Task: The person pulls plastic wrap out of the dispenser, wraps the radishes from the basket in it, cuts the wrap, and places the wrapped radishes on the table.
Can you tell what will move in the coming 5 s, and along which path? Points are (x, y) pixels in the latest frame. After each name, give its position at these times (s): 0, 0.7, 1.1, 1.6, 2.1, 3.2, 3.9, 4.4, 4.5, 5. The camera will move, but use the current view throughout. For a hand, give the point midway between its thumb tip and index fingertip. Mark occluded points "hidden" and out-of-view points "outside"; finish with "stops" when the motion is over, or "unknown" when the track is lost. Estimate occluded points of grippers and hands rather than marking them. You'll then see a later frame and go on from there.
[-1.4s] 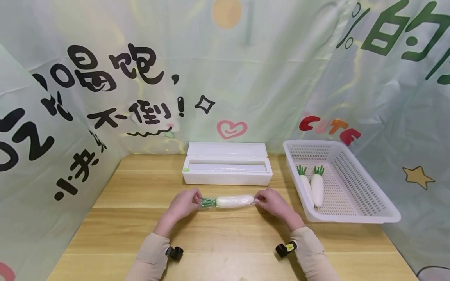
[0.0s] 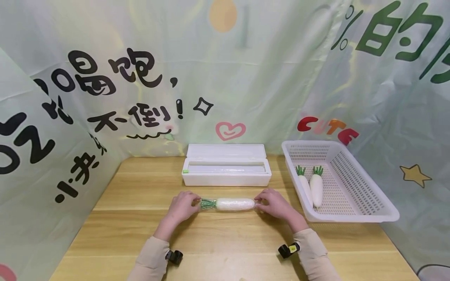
white radish with green top: (229, 205) (229, 204) (230, 206) (230, 207) (229, 207) (227, 205) (218, 206) (201, 200) (197, 199) (174, 196)
left hand: (204, 205) (204, 208) (205, 208) (203, 210) (204, 211) (200, 206) (192, 204) (181, 197) (178, 195) (158, 192)
right hand: (259, 205) (260, 207) (260, 208) (260, 208) (261, 209) (260, 209) (248, 210) (230, 206) (226, 206) (203, 204)

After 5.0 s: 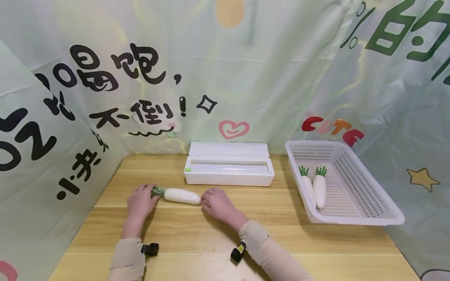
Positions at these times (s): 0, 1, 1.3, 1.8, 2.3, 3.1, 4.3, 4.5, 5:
white radish with green top: (176, 195) (148, 189) (143, 186) (142, 183) stops
left hand: (160, 190) (145, 185) unknown
right hand: (205, 204) (175, 196) (168, 192) (166, 188) (194, 186) (253, 173) (263, 172) (263, 171) (265, 167)

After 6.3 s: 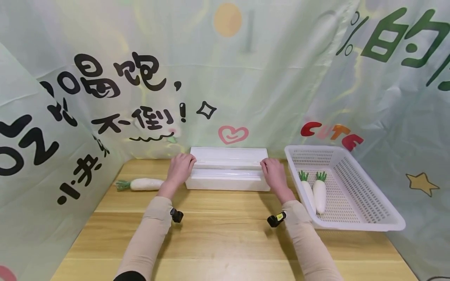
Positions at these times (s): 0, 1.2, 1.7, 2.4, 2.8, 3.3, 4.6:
clear plastic wrap sheet: (229, 166) (228, 154) (229, 149) (230, 143) (234, 144) (235, 152) (234, 191)
left hand: (198, 160) (194, 139) (192, 129) (194, 116) (205, 125) (201, 141) (190, 206)
right hand: (266, 164) (268, 141) (271, 130) (275, 118) (280, 119) (285, 125) (299, 189)

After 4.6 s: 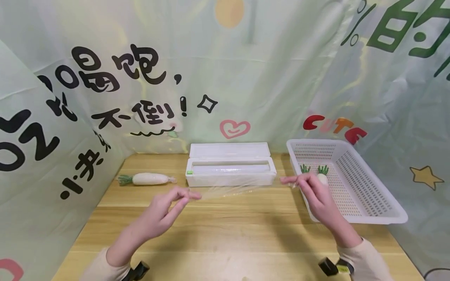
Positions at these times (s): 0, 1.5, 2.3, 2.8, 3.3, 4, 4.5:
white radish with green top: (323, 180) (323, 180) (323, 180) (320, 182) (322, 182) (312, 178) (313, 169)
clear plastic wrap sheet: (236, 187) (238, 215) stops
left hand: (191, 202) (207, 251) (205, 259) (202, 263) stops
right hand: (302, 184) (295, 244) (318, 185) (320, 193) (325, 195) (327, 186) (330, 178)

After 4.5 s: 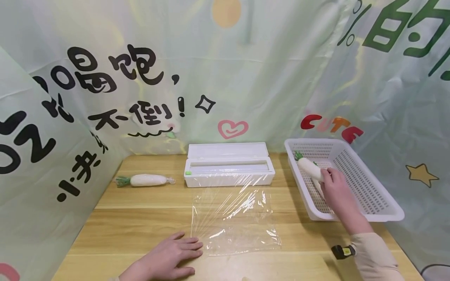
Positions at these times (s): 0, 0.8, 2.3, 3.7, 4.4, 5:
white radish with green top: (311, 169) (285, 169) (234, 226) (236, 224) stops
clear plastic wrap sheet: (234, 217) (234, 217) (234, 217) (234, 210) (234, 207) (233, 204)
left hand: (202, 263) (203, 263) (203, 261) (206, 245) (205, 234) (207, 217)
right hand: (328, 177) (310, 181) (257, 224) (275, 236) (276, 234) (269, 214)

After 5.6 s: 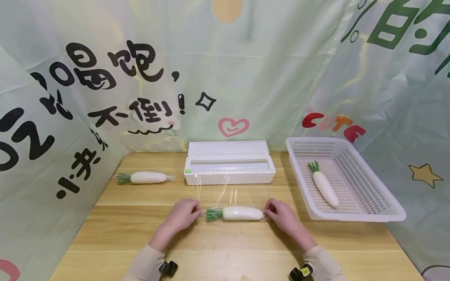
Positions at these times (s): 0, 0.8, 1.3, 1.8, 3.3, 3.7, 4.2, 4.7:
white radish with green top: (236, 213) (236, 213) (235, 211) (235, 206) (236, 191) (236, 188) stops
clear plastic wrap sheet: (233, 201) (234, 201) (233, 200) (234, 197) (234, 189) stops
left hand: (204, 214) (213, 208) (233, 228) (234, 216) (238, 199) (239, 197) (237, 196) (234, 192)
right hand: (269, 212) (268, 210) (251, 222) (250, 213) (247, 202) (247, 198) stops

